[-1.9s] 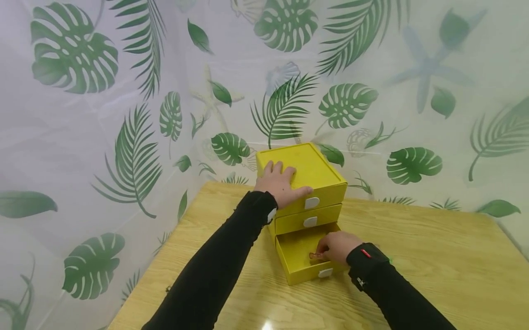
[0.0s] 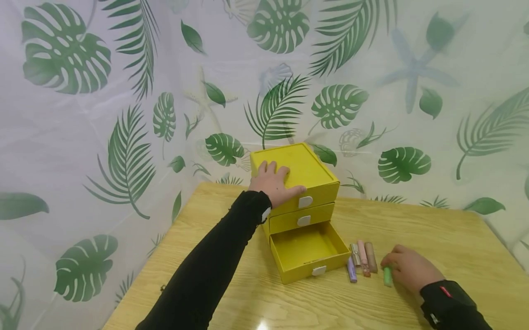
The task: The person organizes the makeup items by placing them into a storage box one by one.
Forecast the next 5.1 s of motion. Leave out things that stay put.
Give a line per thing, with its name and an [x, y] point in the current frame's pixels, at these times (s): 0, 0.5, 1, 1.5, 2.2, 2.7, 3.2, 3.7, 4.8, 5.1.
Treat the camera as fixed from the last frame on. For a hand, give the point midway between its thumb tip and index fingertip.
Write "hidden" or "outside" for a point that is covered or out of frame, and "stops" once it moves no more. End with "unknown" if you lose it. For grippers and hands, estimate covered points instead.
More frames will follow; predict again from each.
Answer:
green lip balm tube: [388, 274] [383, 281] [361, 257] [336, 249] [323, 250] [321, 255] stops
right hand: [384, 260] [384, 271] [363, 252] [340, 242] [328, 242] [326, 246] [324, 247] [324, 244] [364, 240] [370, 247]

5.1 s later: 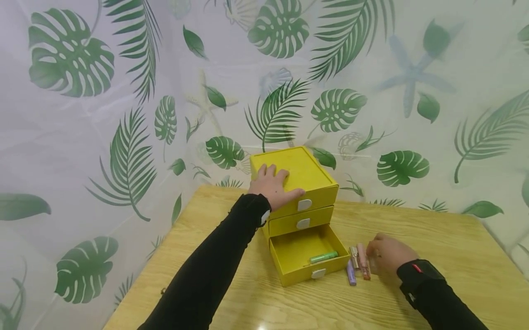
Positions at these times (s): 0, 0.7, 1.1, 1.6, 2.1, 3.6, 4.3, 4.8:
brown lipstick tube: [373, 262] [381, 255] [350, 240] [321, 242] [319, 247] stops
right hand: [369, 249] [374, 252] [351, 236] [326, 238] [324, 243] [325, 243] [359, 235] [364, 250]

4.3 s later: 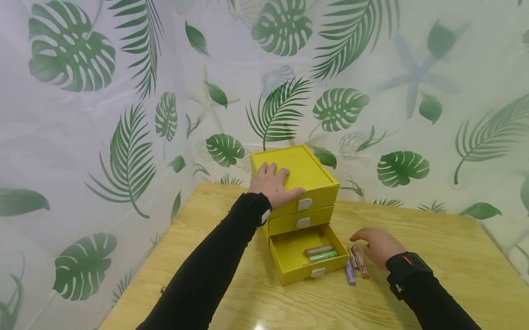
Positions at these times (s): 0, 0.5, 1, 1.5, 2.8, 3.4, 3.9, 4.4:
pink lip gloss tube: [361, 261] [368, 264] [371, 271] [355, 248] [316, 255] [312, 260] stops
right hand: [358, 235] [364, 250] [371, 261] [355, 244] [322, 248] [322, 243] [350, 226] [354, 244]

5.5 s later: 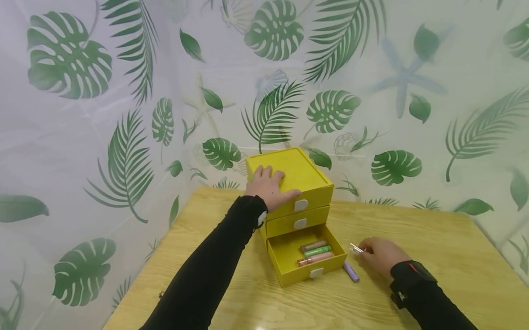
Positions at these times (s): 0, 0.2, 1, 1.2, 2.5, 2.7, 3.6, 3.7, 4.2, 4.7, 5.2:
silver lipstick tube: [357, 249] [351, 243] [326, 243] [321, 246] [314, 250] stops
purple lip balm tube: [350, 272] [350, 272] [350, 272] [350, 272] [350, 272] [350, 272] [350, 272] [350, 272] [350, 272] [354, 261] [363, 259]
right hand: [357, 246] [349, 238] [324, 237] [322, 240] [319, 240] [319, 239] [348, 235] [349, 240] [346, 250] [357, 255] [360, 249]

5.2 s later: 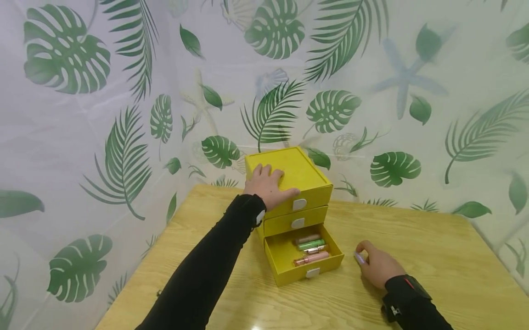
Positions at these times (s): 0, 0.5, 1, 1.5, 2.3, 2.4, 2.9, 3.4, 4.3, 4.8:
yellow drawer with white handle: [303, 257] [303, 257] [303, 257] [303, 257] [303, 257] [303, 257] [303, 257] [302, 256] [299, 248] [292, 237]
purple lip balm tube: [360, 259] [350, 247] [327, 241] [314, 248] hidden hidden hidden hidden hidden hidden
right hand: [358, 249] [349, 235] [329, 237] [319, 241] [321, 242] [320, 242] [326, 252] [319, 257] [315, 240] [308, 233]

